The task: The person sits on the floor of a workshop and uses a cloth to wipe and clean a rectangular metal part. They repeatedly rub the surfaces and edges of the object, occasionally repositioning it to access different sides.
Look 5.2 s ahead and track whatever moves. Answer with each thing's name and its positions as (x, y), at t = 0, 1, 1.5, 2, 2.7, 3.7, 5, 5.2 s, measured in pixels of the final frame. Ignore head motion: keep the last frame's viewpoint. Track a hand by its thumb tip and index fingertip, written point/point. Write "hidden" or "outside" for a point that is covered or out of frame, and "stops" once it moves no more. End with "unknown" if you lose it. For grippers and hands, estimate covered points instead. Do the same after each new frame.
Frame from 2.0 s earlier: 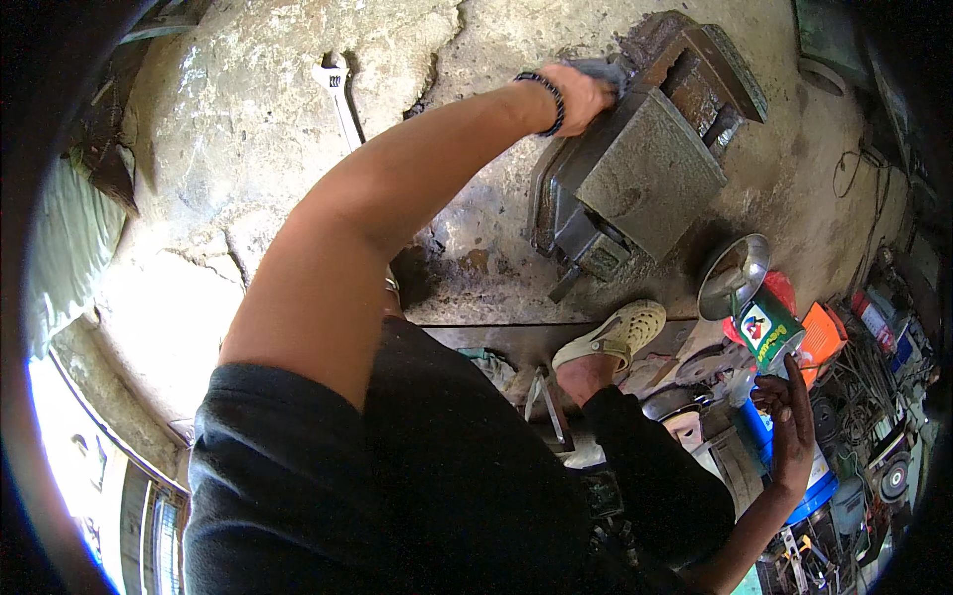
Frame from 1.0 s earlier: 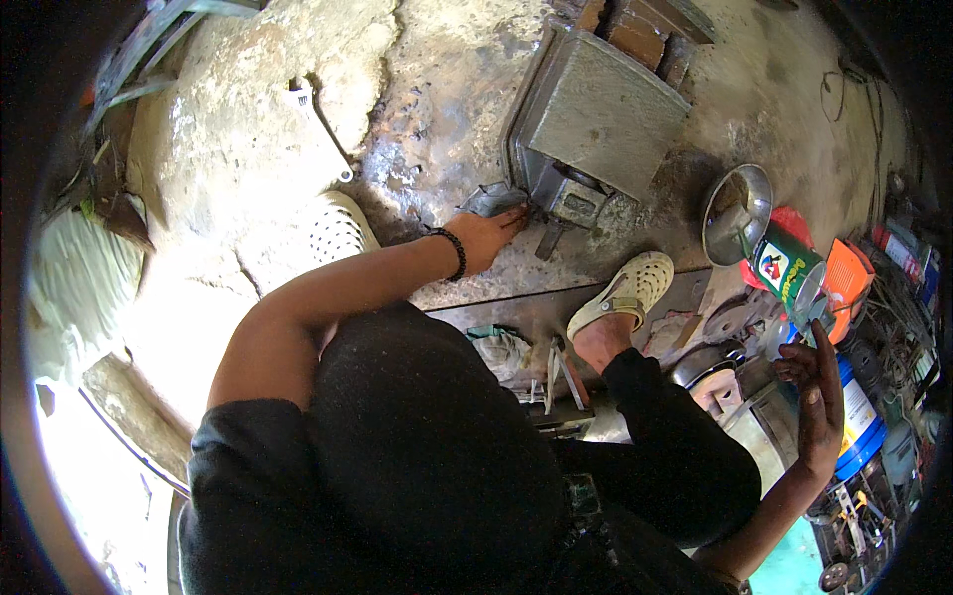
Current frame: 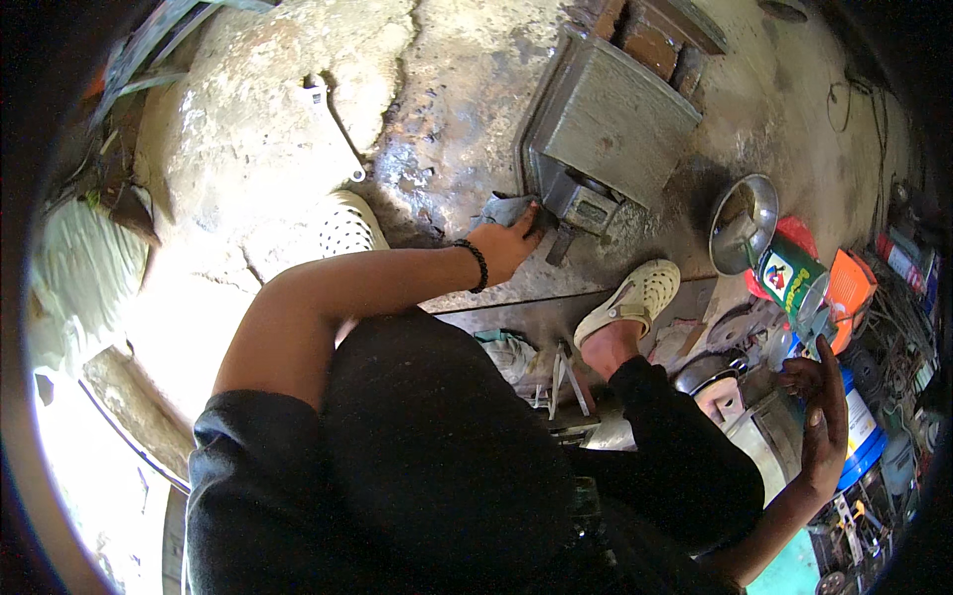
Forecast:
dirty grey cloth: (506, 210) (497, 157) (505, 77) (478, 215) (513, 188) (463, 318) (544, 375) (506, 444)
thin flat metal blade: hidden hidden (535, 79) (485, 179) hidden hidden hidden (586, 418)
left hand: (507, 260)/(537, 231) (448, 161)/(509, 120) (470, 67)/(478, 46) (476, 183)/(456, 168) (527, 224)/(523, 175) (485, 279)/(480, 254) (575, 316)/(578, 259) (511, 341)/(531, 271)
right hand: (817, 412)/(822, 337) (798, 367)/(823, 312) (811, 428)/(856, 346) (803, 451)/(836, 386) (806, 422)/(828, 347) (804, 444)/(833, 402) (555, 317)/(558, 283) (560, 291)/(569, 277)

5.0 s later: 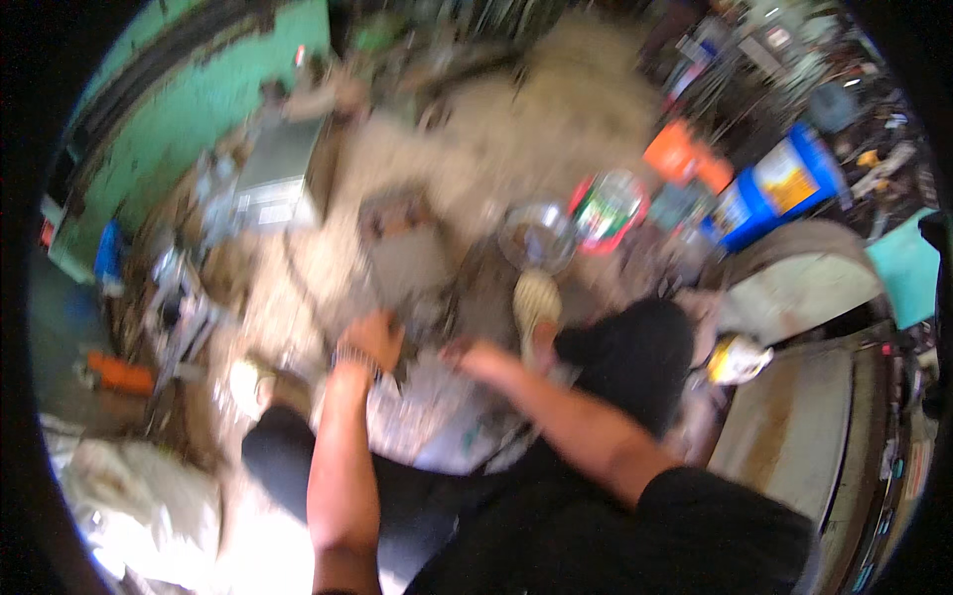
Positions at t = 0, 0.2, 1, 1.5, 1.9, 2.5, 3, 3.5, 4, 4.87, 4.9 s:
dirty grey cloth: (399, 354) (369, 363) (362, 324) (373, 323) (388, 381) (456, 418) (472, 425) stops
thin flat metal blade: hidden (361, 318) (352, 323) (358, 325) (379, 357) (433, 386) (468, 404) stops
left hand: (399, 330)/(389, 316) (357, 335)/(351, 316) (345, 330)/(342, 314) (352, 332)/(351, 313) (376, 371)/(373, 355) (445, 432)/(443, 427) (453, 340)/(442, 341) (439, 326)/(434, 327) (439, 323)/(434, 324) (404, 391)/(395, 387) (407, 390)/(398, 386)
right hand: (437, 362)/(440, 356) (484, 378)/(488, 369) (464, 321)/(465, 322) (461, 324)/(461, 322) (475, 343)/(477, 337) (479, 328)/(477, 329) (471, 322)/(467, 326) (464, 332)/(462, 335) (464, 339)/(465, 342) (449, 327)/(447, 332) (448, 326)/(448, 332)

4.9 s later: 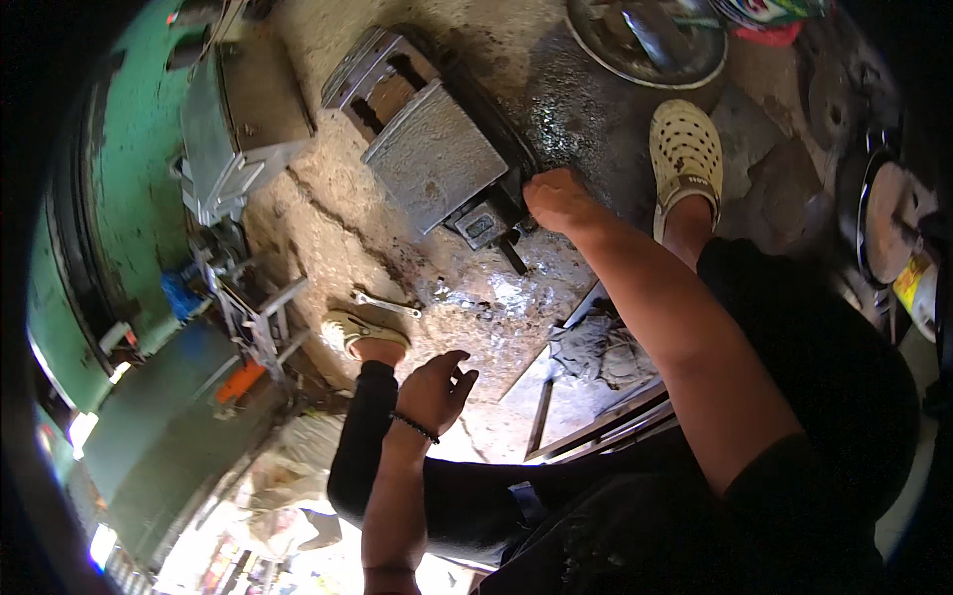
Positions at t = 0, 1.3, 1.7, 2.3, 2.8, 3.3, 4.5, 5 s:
left hand: (475, 375)/(467, 359) (465, 425)/(461, 410) (482, 438)/(476, 414) (467, 475)/(455, 453) (480, 447)/(469, 420) (514, 236)/(522, 240) (510, 238)/(501, 250) (517, 238)/(511, 246)
right hand: (535, 199)/(538, 204) (549, 190)/(565, 181) (574, 198)/(585, 184) (562, 231)/(563, 230) (575, 237)/(576, 238) (577, 205)/(577, 209) (537, 184)/(530, 193) (582, 143)/(578, 137)

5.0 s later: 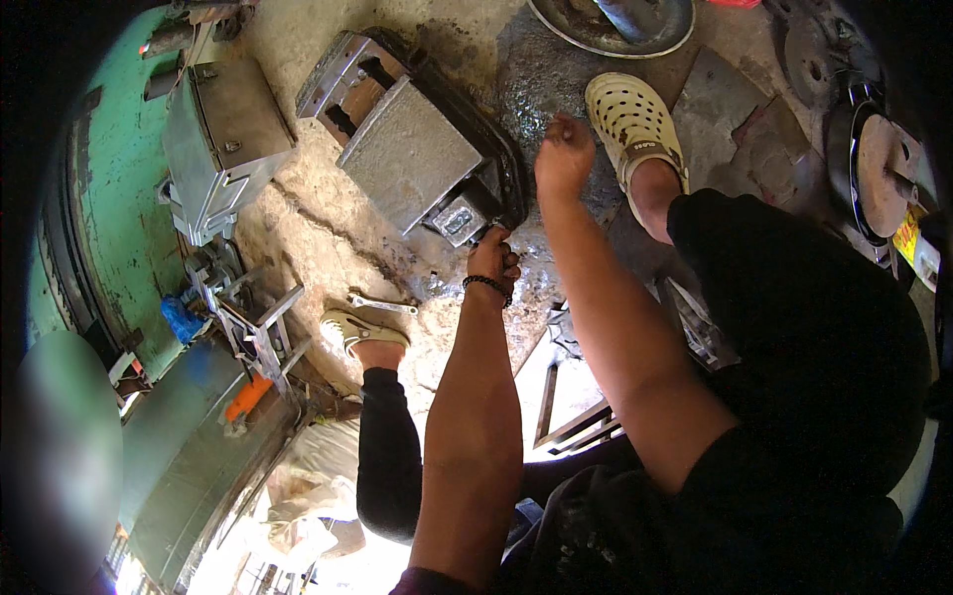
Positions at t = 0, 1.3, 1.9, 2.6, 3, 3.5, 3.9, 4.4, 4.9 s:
dirty grey cloth: (563, 330) (563, 330) (563, 330) (563, 330) (563, 330) (563, 348) (445, 358) (403, 250) (365, 164)
thin flat metal blade: (553, 311) (553, 311) (553, 311) (550, 324) (563, 319) (515, 354) (404, 427) hidden hidden
left hand: (504, 228)/(498, 237) (415, 409)/(398, 378) (406, 425)/(389, 399) (335, 433)/(314, 403) (343, 440)/(321, 411) (383, 408)/(364, 378) (474, 335)/(460, 309) (384, 219)/(380, 214) (389, 171)/(384, 157)
right hand: (557, 125)/(552, 120) (536, 176)/(533, 168) (538, 166)/(544, 165) (587, 300)/(597, 277) (609, 297)/(607, 271) (577, 326)/(574, 311) (465, 354)/(446, 330) (518, 407)/(385, 297) (481, 491)/(439, 160)

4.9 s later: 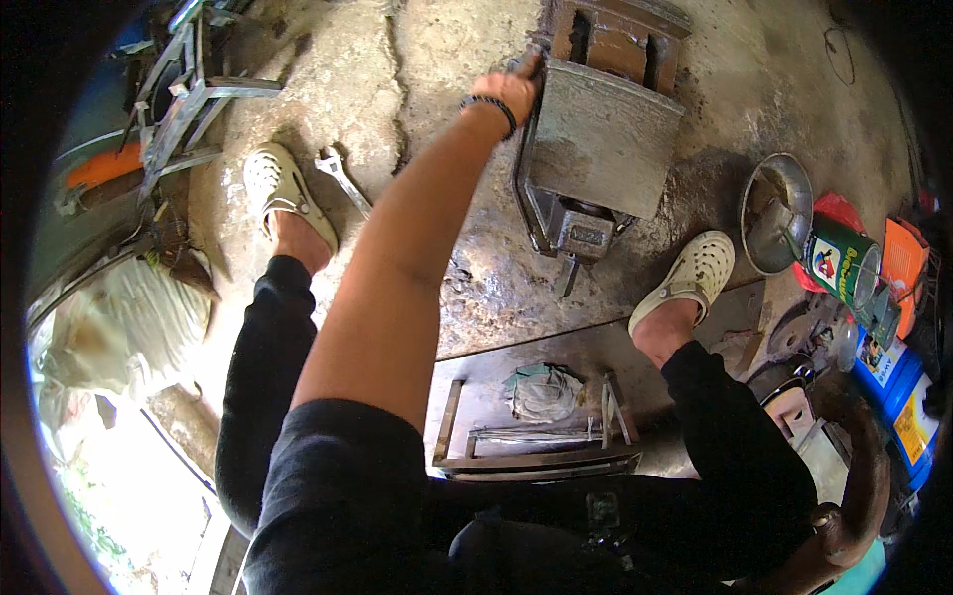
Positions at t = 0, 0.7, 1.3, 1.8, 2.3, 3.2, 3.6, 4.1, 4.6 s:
dirty grey cloth: (520, 68) (511, 235) (516, 228) (533, 246) (545, 257) (553, 261) (561, 266) (523, 273) (549, 272)
left hand: (516, 95)/(521, 79) (528, 259)/(537, 222) (532, 268)/(540, 222) (531, 273)/(516, 237) (570, 283)/(556, 238) (560, 275)/(553, 239) (559, 287)/(566, 247) (518, 255)/(491, 247) (553, 255)/(527, 229)
right hand: (805, 521)/(863, 402) (809, 514)/(853, 405) (784, 532)/(848, 415) (796, 530)/(855, 414) (817, 518)/(856, 408) (702, 457)/(714, 415) (652, 383)/(628, 380) (637, 367)/(614, 360) (629, 361)/(608, 353)

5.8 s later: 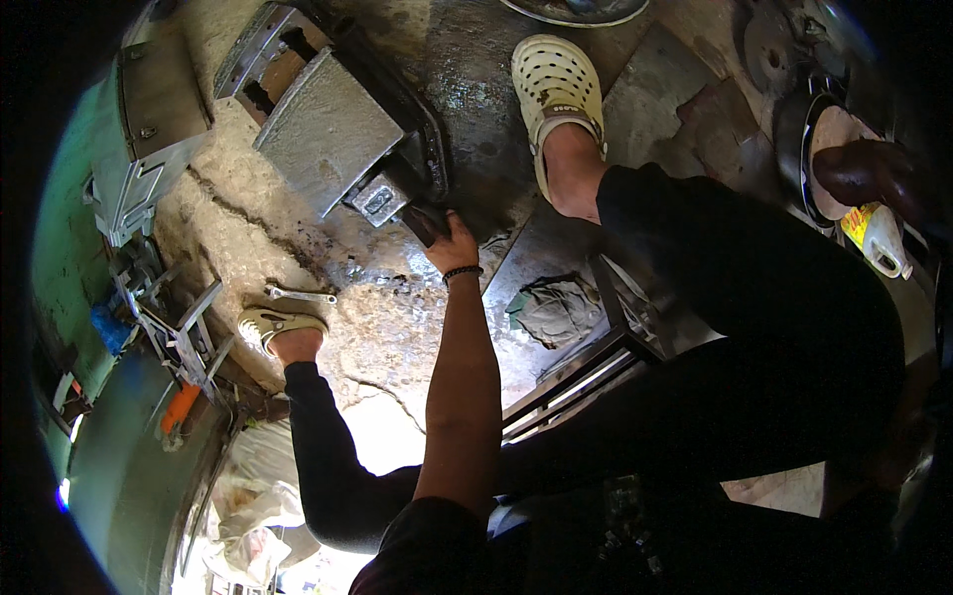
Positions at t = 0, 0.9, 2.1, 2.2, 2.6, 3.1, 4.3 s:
dirty grey cloth: (435, 220) (477, 222) (470, 305) (446, 324) (378, 402) (482, 278) (470, 165)
thin flat metal blade: hidden hidden (436, 267) (422, 289) hidden hidden hidden
left hand: (451, 209)/(411, 210) (462, 211)/(423, 198) (448, 283)/(448, 263) (429, 315)/(433, 282) (332, 425)/(322, 332) (402, 379)/(360, 349) (320, 463)/(274, 421)
right hand: (570, 222)/(553, 225) (565, 225)/(552, 225) (739, 247)/(713, 167) (754, 281)/(719, 140) (441, 338)/(460, 278) (467, 277)/(483, 227) (457, 191)/(461, 151)

